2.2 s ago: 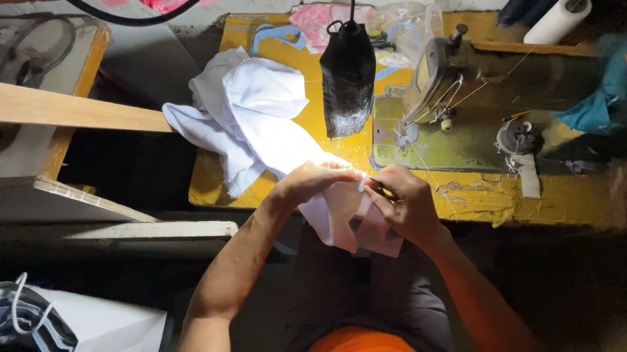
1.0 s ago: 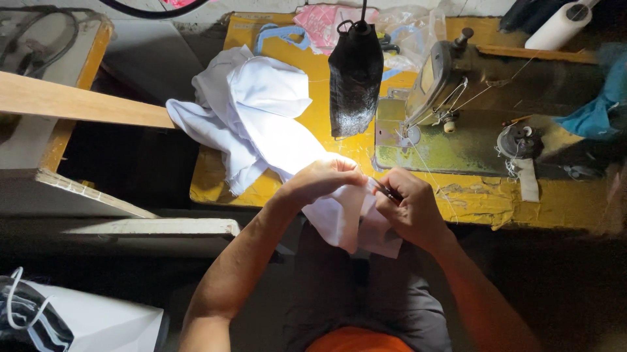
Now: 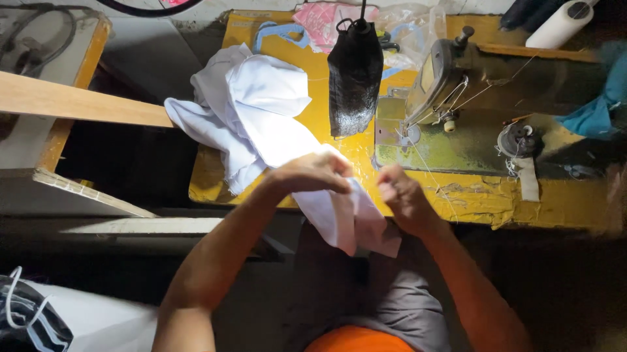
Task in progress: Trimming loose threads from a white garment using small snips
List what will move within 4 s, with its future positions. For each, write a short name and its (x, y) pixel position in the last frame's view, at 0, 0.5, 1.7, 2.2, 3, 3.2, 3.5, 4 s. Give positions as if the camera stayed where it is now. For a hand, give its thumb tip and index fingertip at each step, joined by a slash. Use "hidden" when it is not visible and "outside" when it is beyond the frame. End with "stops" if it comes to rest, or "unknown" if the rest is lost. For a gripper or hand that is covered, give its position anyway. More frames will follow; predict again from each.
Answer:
small thread snips: (388, 182) (417, 172) (404, 192) (402, 189) (408, 217) (390, 220) (406, 214) (410, 192)
left hand: (352, 196)/(344, 194) (334, 165)/(332, 166) (369, 213)/(360, 205) (368, 219)/(364, 209) (370, 214)/(362, 212) (372, 217)/(364, 215) (371, 216)/(363, 214) (366, 215)/(359, 212)
right hand: (385, 187)/(380, 188) (390, 181)/(392, 183) (386, 196)/(386, 201) (385, 186)/(385, 191) (385, 216)/(389, 214) (380, 218)/(383, 216) (386, 210)/(389, 215) (394, 199)/(397, 202)

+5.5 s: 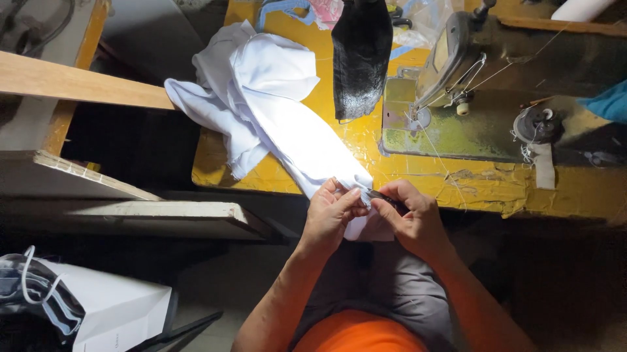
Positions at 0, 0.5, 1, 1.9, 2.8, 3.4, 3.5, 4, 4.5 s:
small thread snips: (387, 199) (391, 204) (419, 186) (423, 183) (409, 176) (419, 181) (406, 184) (422, 179) (422, 186)
left hand: (359, 189)/(353, 185) (360, 186)/(354, 184) (370, 176)/(370, 177) (393, 183)/(393, 188) (389, 174)/(388, 182) (386, 173)/(386, 180) (387, 172)/(387, 179) (385, 171)/(382, 179) (380, 165)/(374, 175)
right hand: (376, 201)/(381, 196) (370, 213)/(387, 194) (402, 190)/(397, 193) (404, 182)/(405, 186) (394, 179)/(397, 179) (399, 178)/(400, 173) (396, 182)/(395, 175) (400, 177)/(401, 176) (402, 190)/(397, 194)

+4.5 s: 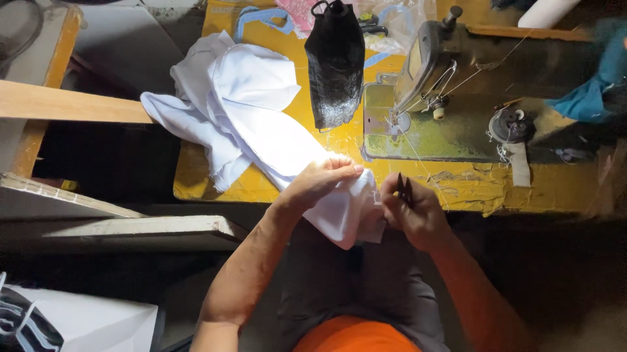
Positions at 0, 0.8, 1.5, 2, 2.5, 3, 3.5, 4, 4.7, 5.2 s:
white garment: (257, 129) (257, 129) (259, 129) (268, 135) stops
small thread snips: (404, 191) (391, 191) (399, 175) (506, 190) (412, 187) (420, 182) (404, 213) (407, 205) (408, 201) (404, 185)
left hand: (362, 172)/(357, 181) (361, 174)/(356, 183) (361, 156)/(354, 164) (367, 173)/(347, 170) (382, 186)/(378, 186) (331, 165)/(331, 163) (387, 187)/(393, 206) (386, 208)/(386, 212) (377, 196)/(375, 176) (373, 198)/(374, 197)
right hand: (384, 196)/(380, 199) (372, 194)/(379, 187) (393, 186)/(392, 177) (488, 202)/(487, 196) (392, 194)/(390, 181) (406, 197)/(408, 200) (412, 211)/(403, 196) (389, 203)/(392, 201) (394, 202)/(391, 204) (387, 190)/(388, 199)

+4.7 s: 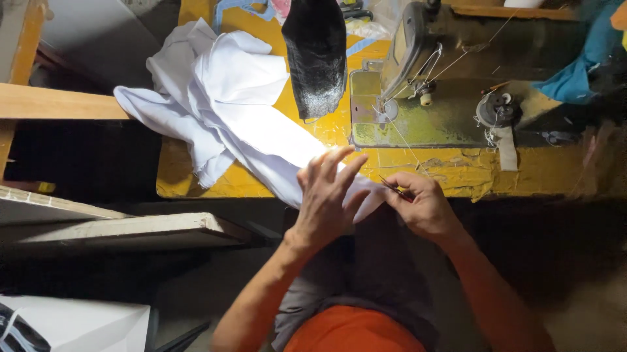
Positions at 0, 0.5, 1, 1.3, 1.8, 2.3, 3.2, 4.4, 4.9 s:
small thread snips: (397, 190) (393, 174) (391, 185) (377, 189) (378, 187) (394, 159) (398, 153) (379, 184) (390, 164)
left hand: (365, 186)/(363, 166) (361, 188)/(362, 187) (362, 178)/(358, 185) (361, 175)/(355, 184) (361, 175)/(355, 181) (353, 167)/(346, 176) (292, 147)/(292, 147) (352, 195)/(354, 196) (348, 197)/(345, 195)
right hand: (382, 191)/(380, 194) (375, 180)/(377, 189) (372, 184)/(373, 182) (373, 192)/(374, 185) (367, 192)/(372, 188) (371, 167)/(369, 170) (379, 161)/(382, 163) (362, 187)/(366, 196) (373, 167)/(369, 175)

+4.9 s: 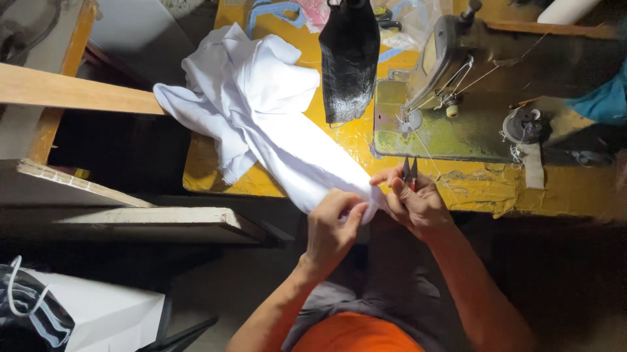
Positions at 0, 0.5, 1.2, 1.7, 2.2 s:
left hand: (367, 203)/(363, 201) (384, 207)/(379, 201) (348, 176)/(341, 178) (319, 159)/(306, 166) (383, 177)/(372, 178)
right hand: (393, 176)/(388, 184) (397, 182)/(397, 192) (394, 184)/(397, 177) (393, 182)/(394, 187) (395, 189)/(400, 189)

